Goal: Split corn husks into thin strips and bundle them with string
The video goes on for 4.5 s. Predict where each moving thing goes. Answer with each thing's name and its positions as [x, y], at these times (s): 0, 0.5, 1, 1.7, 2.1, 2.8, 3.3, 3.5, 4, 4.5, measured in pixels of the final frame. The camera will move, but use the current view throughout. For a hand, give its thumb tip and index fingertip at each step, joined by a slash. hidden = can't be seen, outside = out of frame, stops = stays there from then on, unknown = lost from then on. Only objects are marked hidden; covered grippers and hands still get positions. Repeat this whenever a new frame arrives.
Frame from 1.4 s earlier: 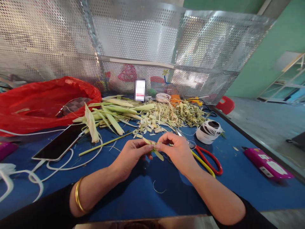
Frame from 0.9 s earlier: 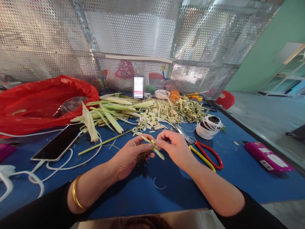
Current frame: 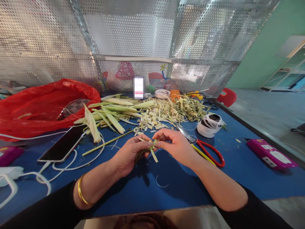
small green corn husk bundle: [150, 148] [150, 151] [147, 151] [151, 150] [149, 148] [148, 149] [145, 149] [145, 149] [144, 147] [136, 140]
thin piece of white string: hidden hidden hidden hidden hidden hidden [172, 147] [172, 147] [177, 143] [174, 134]
left hand: [154, 144]/[150, 144] [157, 148]/[153, 147] [153, 146]/[149, 146] [157, 149]/[154, 149] [157, 145]/[156, 148] [155, 148]/[153, 154] [152, 143]/[152, 145] [152, 143]/[152, 145] [150, 142]/[151, 143] [144, 132]/[145, 136]
right hand: [153, 143]/[154, 143] [154, 146]/[158, 152] [154, 144]/[153, 146] [155, 146]/[157, 151] [155, 142]/[156, 146] [155, 143]/[155, 147] [179, 145]/[179, 146] [180, 142]/[180, 145] [188, 139]/[185, 139] [178, 127]/[180, 131]

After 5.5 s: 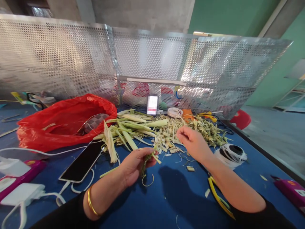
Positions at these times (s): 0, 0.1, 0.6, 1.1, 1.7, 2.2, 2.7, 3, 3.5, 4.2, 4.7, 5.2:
small green corn husk bundle: [148, 158] [146, 159] [155, 165] [152, 163] [157, 164] [153, 163] [158, 167] [160, 166] [158, 162] [152, 164] [149, 167] [162, 170]
thin piece of white string: [174, 140] [181, 137] [164, 152] [169, 146] [164, 154] [160, 155] [161, 160] [161, 159] [164, 154] [158, 157] [156, 164] [162, 161]
left hand: [154, 150]/[155, 152] [153, 149]/[154, 151] [163, 158]/[163, 159] [159, 154]/[159, 155] [163, 156]/[164, 157] [159, 154]/[160, 157] [168, 165]/[166, 170] [168, 165]/[161, 163] [165, 158]/[163, 152] [161, 155]/[160, 155] [163, 158]/[162, 158] [172, 174]/[166, 170]
right hand: [178, 135]/[179, 138] [183, 131]/[184, 134] [165, 148]/[166, 152] [180, 138]/[178, 141] [166, 153]/[163, 155] [165, 154]/[163, 156] [162, 158]/[162, 161] [161, 156]/[165, 160] [158, 153]/[166, 157] [160, 155]/[161, 161] [159, 164]/[162, 171] [162, 157]/[166, 165]

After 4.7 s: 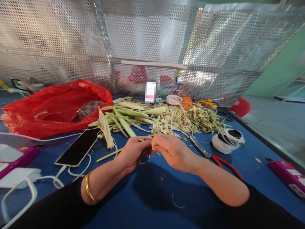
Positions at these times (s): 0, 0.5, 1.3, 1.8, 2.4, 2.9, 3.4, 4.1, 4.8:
small green corn husk bundle: [145, 151] [158, 154] [148, 140] [144, 143] [157, 153] [150, 140] [148, 140] [152, 141] [145, 141]
thin piece of white string: [152, 148] [158, 145] [157, 139] [149, 147] [156, 143] [157, 139] [154, 141] [158, 137] [150, 148]
left hand: [159, 142]/[158, 143] [168, 157]/[163, 153] [156, 135]/[152, 135] [158, 140]/[155, 140] [166, 157]/[159, 149] [157, 136]/[153, 134] [158, 137]/[153, 136] [160, 141]/[157, 138] [155, 139]/[154, 138]
right hand: [155, 147]/[157, 154] [158, 141]/[162, 148] [160, 139]/[163, 146] [152, 152]/[156, 158] [156, 137]/[160, 145] [162, 141]/[163, 148] [158, 137]/[159, 146] [161, 138]/[162, 143] [153, 146]/[156, 153]

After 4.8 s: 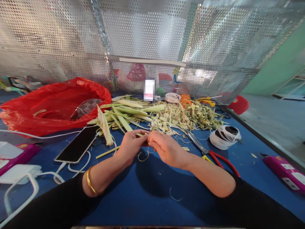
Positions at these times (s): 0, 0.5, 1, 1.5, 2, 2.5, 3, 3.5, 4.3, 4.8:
small green corn husk bundle: [143, 138] [154, 144] [165, 168] [160, 172] [159, 176] [159, 180] [160, 180] [159, 180] [160, 178] [159, 167]
thin piece of white string: [148, 144] [158, 143] [166, 160] [165, 162] [161, 162] [165, 161] [165, 159] [164, 160] [165, 158] [163, 156]
left hand: [153, 135]/[152, 135] [154, 146]/[153, 144] [165, 185]/[163, 159] [158, 164]/[159, 166] [157, 157]/[153, 162] [168, 157]/[165, 162] [167, 164]/[167, 164] [168, 163]/[164, 162] [165, 163]/[163, 160] [159, 156]/[163, 156]
right hand: [151, 142]/[154, 148] [160, 143]/[163, 151] [169, 155]/[171, 162] [171, 158]/[171, 164] [168, 159]/[166, 163] [168, 159]/[169, 166] [171, 154]/[164, 148] [166, 155]/[168, 158] [168, 153]/[165, 148] [166, 159]/[161, 154]

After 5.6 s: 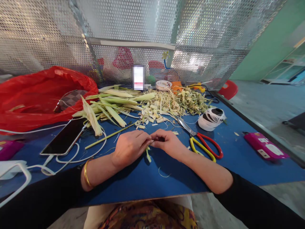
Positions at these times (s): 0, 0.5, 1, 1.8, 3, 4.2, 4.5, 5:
small green corn husk bundle: [148, 151] [147, 151] [144, 152] [148, 151] [140, 148] [143, 154] [143, 155] [147, 156]
left hand: [151, 140]/[149, 142] [151, 139]/[150, 141] [149, 144]/[149, 145] [149, 143]/[148, 144] [142, 135]/[140, 139] [150, 137]/[146, 143] [149, 138]/[146, 144] [147, 142]/[149, 140]
right hand: [151, 144]/[148, 141] [152, 142]/[150, 142] [152, 143]/[150, 144] [152, 140]/[152, 143] [160, 147]/[159, 153] [154, 142]/[154, 145] [154, 143]/[155, 146] [153, 135]/[156, 140]

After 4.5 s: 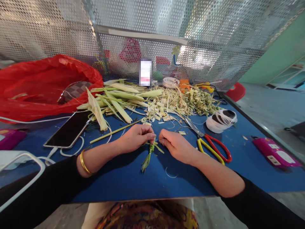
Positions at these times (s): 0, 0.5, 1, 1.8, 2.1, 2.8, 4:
small green corn husk bundle: [150, 153] [154, 154] [153, 156] [152, 154] [153, 154] [152, 152] [149, 146]
left hand: [157, 135]/[153, 142] [155, 139]/[156, 138] [159, 141]/[155, 144] [158, 137]/[153, 138] [158, 136]/[154, 137] [151, 137]/[156, 137] [151, 135]/[152, 138]
right hand: [161, 141]/[163, 144] [162, 133]/[165, 139] [161, 130]/[158, 120] [159, 134]/[157, 135] [159, 137]/[161, 141] [158, 139]/[153, 134] [158, 135]/[159, 139]

